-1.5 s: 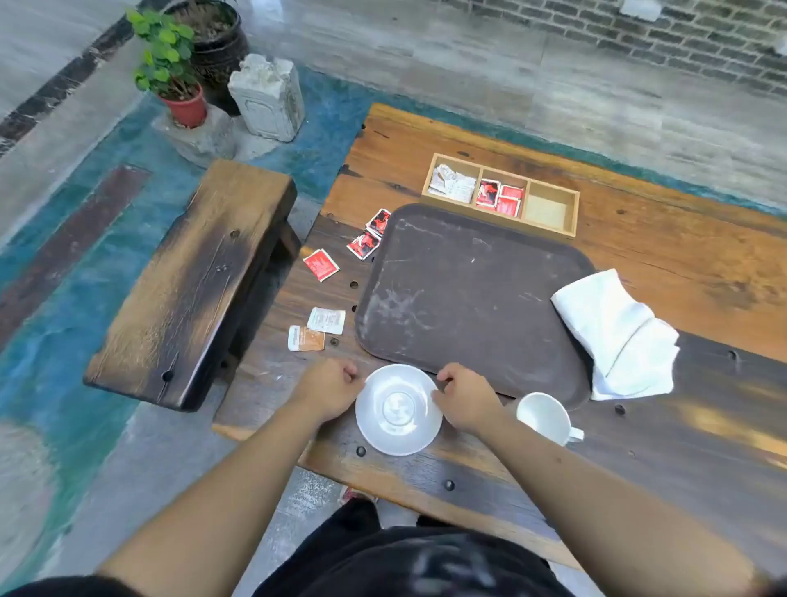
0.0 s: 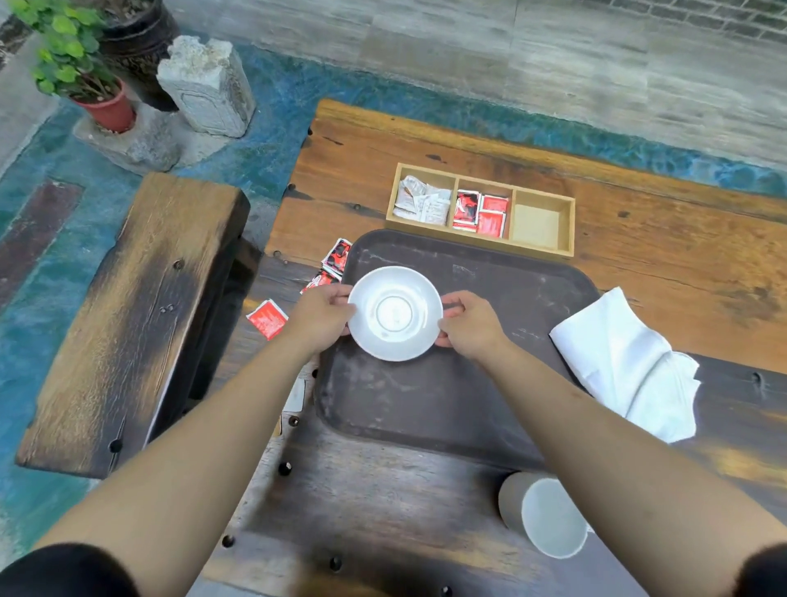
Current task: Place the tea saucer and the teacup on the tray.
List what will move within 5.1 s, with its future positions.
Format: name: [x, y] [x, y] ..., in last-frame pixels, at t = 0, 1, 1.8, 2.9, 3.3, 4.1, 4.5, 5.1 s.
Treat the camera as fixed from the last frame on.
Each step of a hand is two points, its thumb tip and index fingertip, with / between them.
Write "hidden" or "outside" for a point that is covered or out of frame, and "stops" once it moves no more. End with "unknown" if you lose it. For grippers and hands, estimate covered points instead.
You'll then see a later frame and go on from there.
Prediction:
white teacup: [545, 513] [545, 513] [545, 513] [483, 442] [437, 362] [400, 286] stops
left hand: [349, 312]/[359, 296] [380, 310]/[381, 303] [470, 510]/[484, 440] [427, 428]/[409, 368] [398, 422]/[388, 353] [394, 421]/[388, 351] [397, 416]/[389, 351] [405, 322]/[373, 262]
right hand: [444, 325]/[438, 307] [455, 324]/[449, 314] [595, 510]/[589, 524] [528, 446]/[527, 472] [477, 360]/[474, 384] [432, 281]/[430, 303] [436, 280]/[435, 302] [430, 293]/[434, 279]

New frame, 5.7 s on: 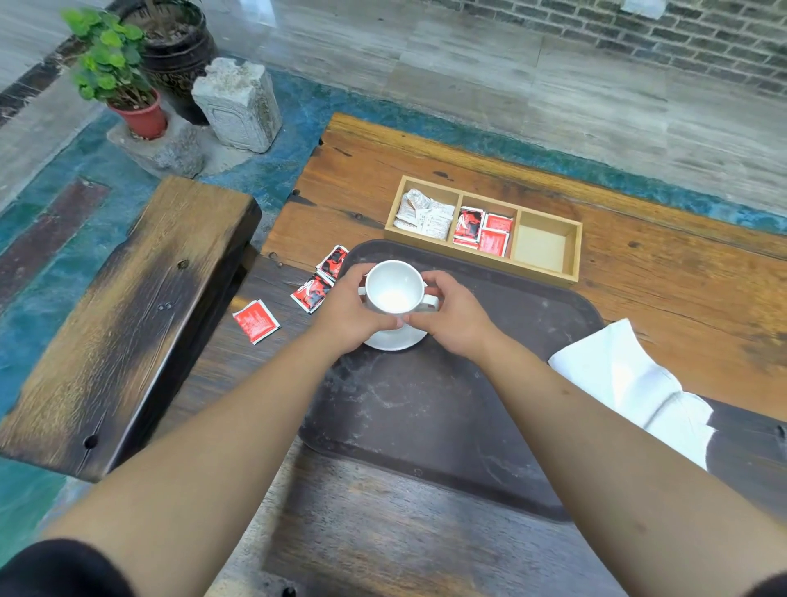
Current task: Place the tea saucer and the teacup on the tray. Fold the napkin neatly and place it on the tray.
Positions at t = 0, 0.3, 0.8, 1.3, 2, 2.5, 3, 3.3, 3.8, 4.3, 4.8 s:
white cloth napkin: [636, 386] [636, 386] [636, 386] [636, 386] [624, 414] [532, 414] [506, 401] [510, 406] [452, 431] [428, 433] [460, 446]
left hand: [403, 322]/[383, 270] [406, 323]/[376, 271] [392, 333]/[367, 287] [475, 416]/[469, 399] [622, 453]/[600, 457] [492, 405]/[498, 408] [462, 427]/[452, 433] [511, 456]/[474, 467] [374, 446]/[378, 461] [363, 473]/[323, 450] [333, 473]/[316, 452]
right hand: [402, 318]/[415, 278] [400, 320]/[414, 275] [419, 330]/[429, 286] [551, 421]/[552, 395] [624, 498]/[633, 516] [575, 497]/[583, 472] [530, 480]/[525, 481] [436, 524]/[422, 511] [389, 585]/[395, 545] [506, 544]/[515, 531] outside

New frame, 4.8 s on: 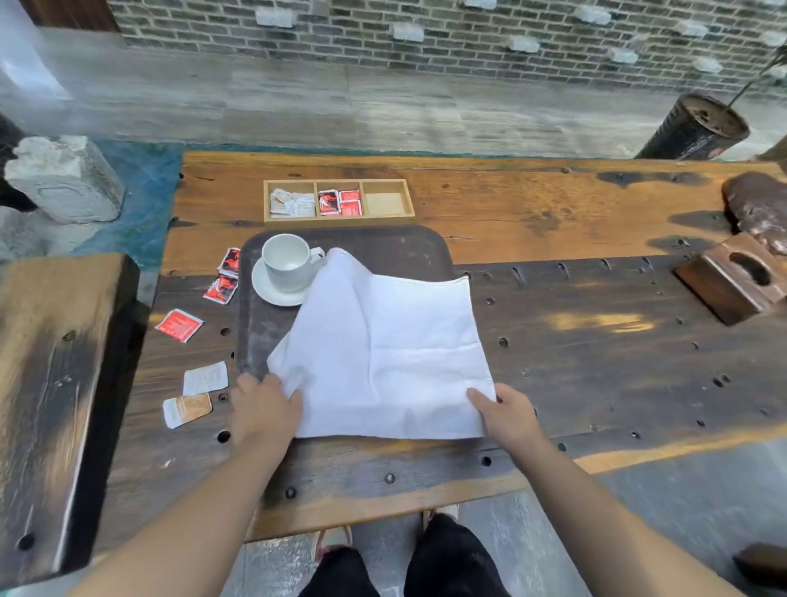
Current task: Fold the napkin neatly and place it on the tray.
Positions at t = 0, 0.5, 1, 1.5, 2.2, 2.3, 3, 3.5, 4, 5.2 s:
white cloth napkin: [381, 351] [393, 357] [418, 401] [424, 393] [403, 356] [401, 356] [397, 365] [403, 354] [372, 359] [345, 367]
left hand: [291, 391]/[272, 389] [274, 434]/[278, 432] [323, 552]/[327, 508] [314, 468]/[313, 473] [295, 316]/[280, 338] [296, 314]/[283, 335] [421, 347]/[415, 346] [537, 344]/[490, 345] [434, 359]/[434, 367] [304, 388]/[289, 396]
right hand: [472, 388]/[473, 401] [510, 414]/[511, 410] [554, 481]/[538, 443] [557, 410]/[590, 436] [514, 318]/[528, 338] [507, 313]/[524, 329] [494, 314]/[512, 310] [486, 303]/[494, 304] [420, 298]/[422, 301] [369, 358]/[367, 361]

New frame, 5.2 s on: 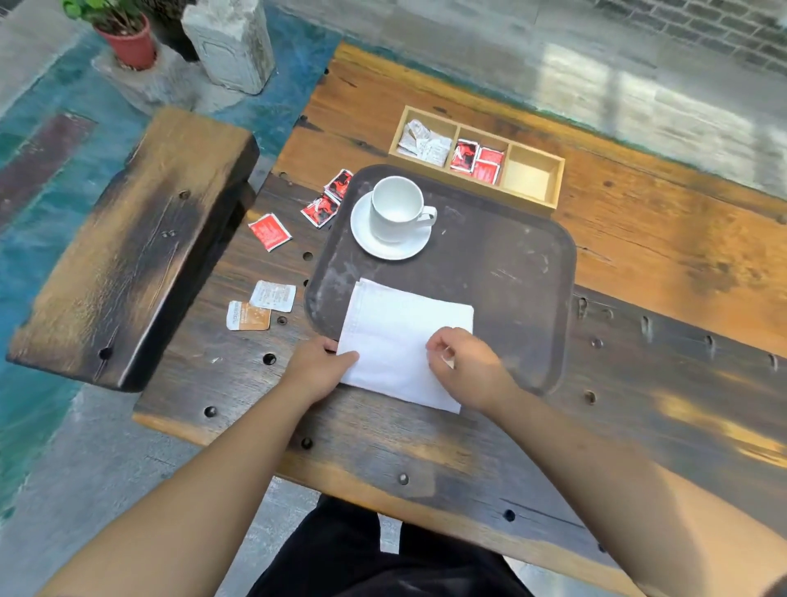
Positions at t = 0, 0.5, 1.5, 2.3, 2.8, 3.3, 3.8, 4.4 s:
white cloth napkin: [403, 345] [410, 346] [430, 338] [421, 332] [420, 320] [445, 349] [451, 352] [448, 335]
left hand: [356, 352]/[339, 351] [321, 366]/[356, 356] [374, 312]/[363, 321] [368, 307]/[363, 298] [428, 373]/[418, 335] [421, 365]/[443, 333] [438, 372]/[441, 357] [425, 339]/[407, 364]
right hand: [434, 355]/[429, 356] [488, 398]/[471, 382] [488, 352]/[493, 369] [471, 340]/[480, 348] [463, 348]/[465, 347] [502, 387]/[498, 337] [464, 387]/[462, 358] [471, 348]/[487, 381]

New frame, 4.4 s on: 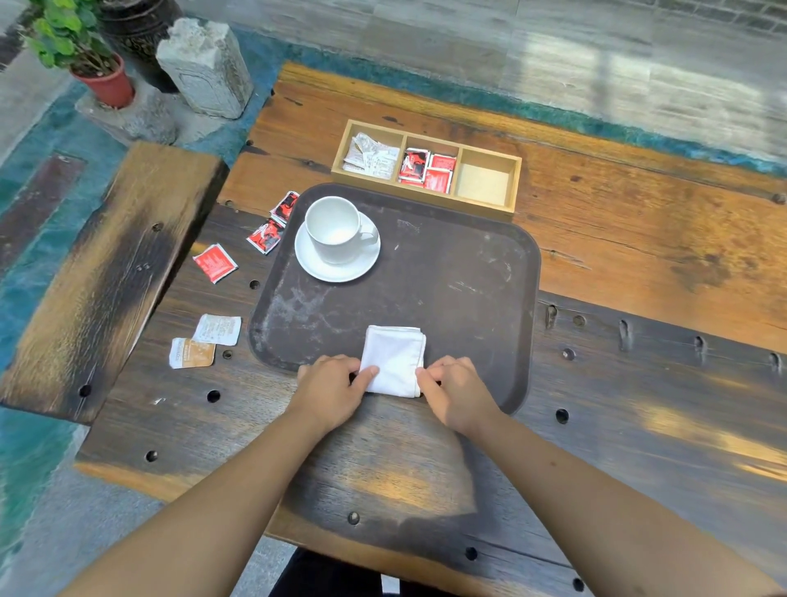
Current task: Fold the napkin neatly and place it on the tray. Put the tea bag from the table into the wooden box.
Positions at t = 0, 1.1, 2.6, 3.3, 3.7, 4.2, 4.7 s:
white cloth napkin: [393, 361] [409, 319] [467, 267] [457, 262] stops
white and orange tea bags: [205, 341] [205, 341] [205, 341] [205, 341] [205, 341] [205, 341] [220, 323]
left hand: [372, 366]/[353, 394] [403, 303]/[391, 318] [454, 281]/[452, 246] [423, 293]/[427, 265] [310, 329]/[310, 320] [222, 332]/[193, 317] [218, 328]/[198, 316]
right hand: [422, 371]/[439, 408] [422, 330]/[423, 325] [472, 289]/[482, 253] [471, 291]/[473, 274] [377, 302]/[380, 301] [255, 300]/[264, 293] [194, 264]/[225, 246]

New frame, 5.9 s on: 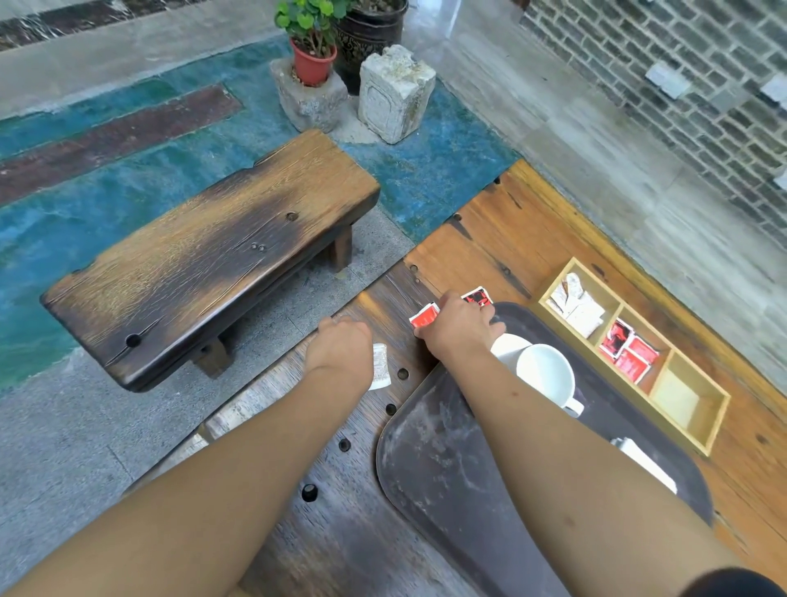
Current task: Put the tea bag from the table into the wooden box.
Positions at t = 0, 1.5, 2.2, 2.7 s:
white and orange tea bags: [378, 367] [377, 344] [523, 291] [618, 312]
red tea bags: [448, 309] [432, 306] [582, 306] [635, 351]
left hand: [348, 371]/[347, 339] [373, 333]/[365, 338] [514, 286]/[514, 276] [602, 309]/[612, 299]
right hand: [422, 329]/[446, 308] [441, 318]/[439, 287] [603, 303]/[610, 292] [654, 355]/[670, 349]

